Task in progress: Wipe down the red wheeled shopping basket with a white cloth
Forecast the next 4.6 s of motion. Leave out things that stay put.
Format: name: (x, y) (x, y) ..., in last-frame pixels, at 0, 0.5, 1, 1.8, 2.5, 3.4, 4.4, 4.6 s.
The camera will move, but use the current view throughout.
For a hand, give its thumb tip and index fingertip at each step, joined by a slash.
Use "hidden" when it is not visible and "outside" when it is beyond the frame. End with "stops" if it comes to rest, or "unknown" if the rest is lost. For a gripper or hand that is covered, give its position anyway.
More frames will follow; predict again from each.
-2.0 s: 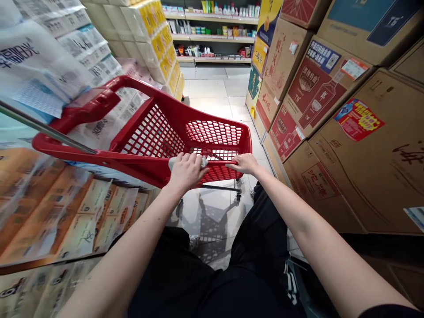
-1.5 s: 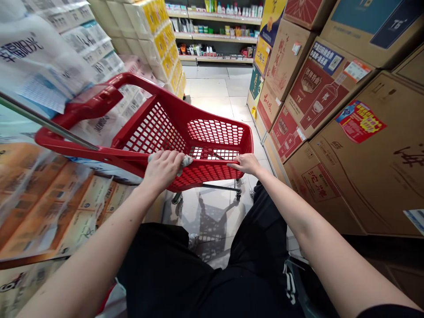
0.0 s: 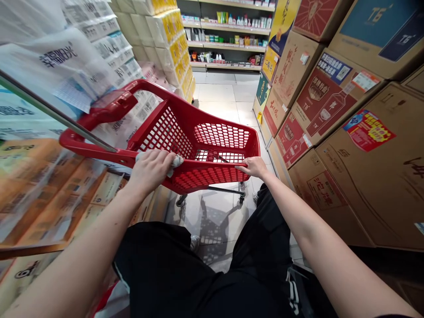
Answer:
white cloth: (175, 163) (187, 164) (187, 163) (176, 164) (174, 164) (182, 165) (189, 164) (198, 165)
left hand: (174, 165)/(179, 159) (187, 164)/(189, 164) (184, 165)/(187, 162) (177, 165)/(181, 161) (173, 163)/(177, 159) (180, 166)/(184, 159) (184, 162)/(188, 159) (195, 164)/(197, 162)
right hand: (237, 167)/(245, 168) (229, 168)/(238, 169) (219, 168)/(230, 170) (220, 168)/(230, 169) (224, 165)/(234, 167) (226, 165)/(235, 166) (219, 165)/(226, 162) (218, 166)/(226, 163)

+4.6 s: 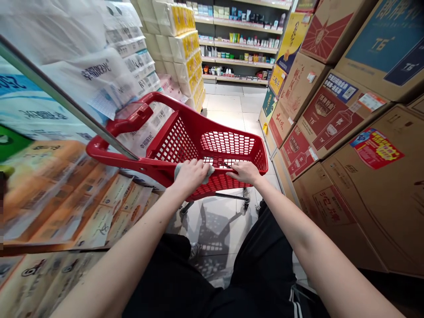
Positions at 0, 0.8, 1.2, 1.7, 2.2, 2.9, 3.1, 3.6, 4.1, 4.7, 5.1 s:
red wheeled shopping basket: (198, 151) (195, 152) (196, 152) (196, 153) (194, 152) (192, 153) (191, 152) (189, 152) (192, 153) (199, 150) (200, 149)
white cloth: (208, 172) (199, 173) (205, 179) (197, 178) (207, 178) (239, 180) (241, 180) (204, 177) (205, 173) (227, 169) (227, 169)
left hand: (206, 171)/(207, 169) (199, 171)/(202, 169) (206, 175)/(204, 165) (197, 175)/(193, 160) (184, 169)/(177, 168) (182, 169)/(178, 169) (182, 168)/(178, 168) (183, 165)/(178, 167) (192, 166)/(189, 167) (172, 168)/(181, 157) (166, 151)/(146, 139)
right hand: (227, 174)/(234, 171) (230, 172)/(235, 172) (233, 175)/(232, 173) (208, 176)/(200, 166) (220, 178)/(217, 167) (247, 176)/(248, 170) (251, 173)/(246, 162) (218, 168)/(215, 164) (217, 166)/(214, 160) (237, 162)/(234, 157) (238, 162)/(234, 157)

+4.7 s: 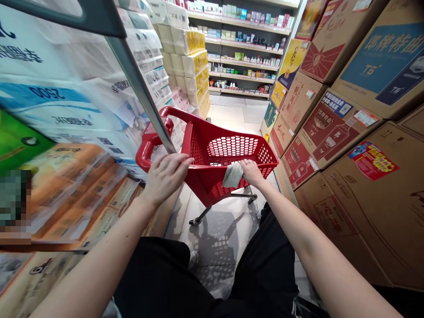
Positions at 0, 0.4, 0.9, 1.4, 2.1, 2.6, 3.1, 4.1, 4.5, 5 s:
white cloth: (233, 175) (233, 175) (211, 175) (223, 173) (197, 170) (197, 168) (182, 168) (183, 165) (182, 162) (194, 176)
left hand: (186, 171)/(195, 162) (183, 156)/(167, 145) (185, 152)/(178, 151) (192, 162)/(184, 159) (194, 161)/(188, 160) (187, 165)/(182, 167) (185, 168)/(188, 163) (161, 151)/(174, 153) (164, 152)/(176, 153) (165, 156)/(177, 156)
right hand: (243, 169)/(240, 164) (243, 169)/(240, 164) (222, 170)/(218, 162) (232, 167)/(228, 160) (204, 167)/(203, 159) (202, 162)/(199, 157) (190, 157)/(190, 152) (189, 162)/(188, 149) (189, 160)/(188, 153) (199, 171)/(197, 163)

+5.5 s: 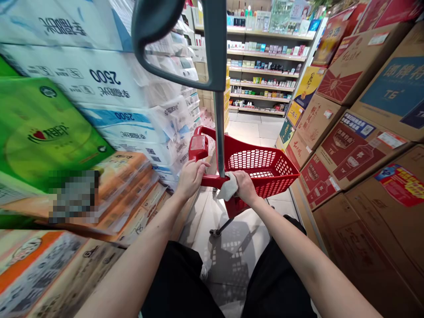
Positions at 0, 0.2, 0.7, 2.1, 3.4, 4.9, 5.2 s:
white cloth: (228, 188) (233, 187) (230, 187) (225, 184) (226, 184) (232, 182) (256, 180)
left hand: (203, 166)/(210, 167) (207, 167)/(213, 167) (209, 168)/(212, 169) (209, 167)/(206, 173) (208, 168)/(201, 176) (212, 167)/(205, 174) (213, 166)/(206, 173)
right hand: (232, 182)/(229, 174) (239, 182)/(235, 173) (233, 185)/(233, 172) (229, 180)/(227, 175) (230, 180)/(226, 171) (236, 179)/(232, 172) (257, 180)/(255, 173)

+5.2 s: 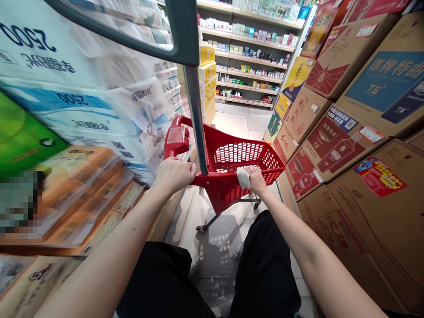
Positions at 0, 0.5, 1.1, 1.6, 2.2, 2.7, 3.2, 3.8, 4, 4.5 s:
white cloth: (244, 178) (225, 180) (227, 179) (254, 176) (216, 178) (210, 171) (206, 172) (206, 174) (205, 160) (204, 169)
left hand: (195, 165)/(188, 172) (193, 165)/(186, 173) (197, 166)/(189, 172) (195, 166)/(187, 174) (201, 165)/(193, 172) (203, 161)/(197, 167) (194, 156)/(198, 154) (184, 155)/(195, 151) (187, 155)/(195, 151) (185, 146)/(192, 146)
right hand: (245, 178)/(243, 170) (225, 180)/(222, 171) (229, 177)/(230, 171) (253, 175)/(253, 169) (216, 176)/(217, 166) (209, 170)/(213, 162) (207, 161)/(204, 165) (205, 170)/(208, 166) (206, 154)/(204, 154) (201, 165)/(205, 160)

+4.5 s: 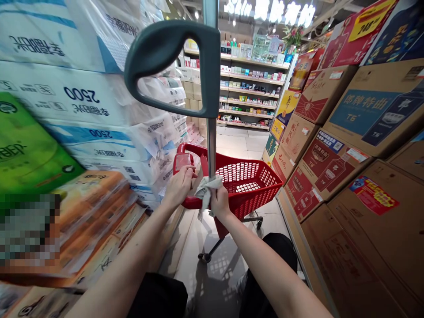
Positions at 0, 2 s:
red wheeled shopping basket: (223, 184) (230, 177)
left hand: (191, 171)/(197, 169) (215, 176)/(214, 189)

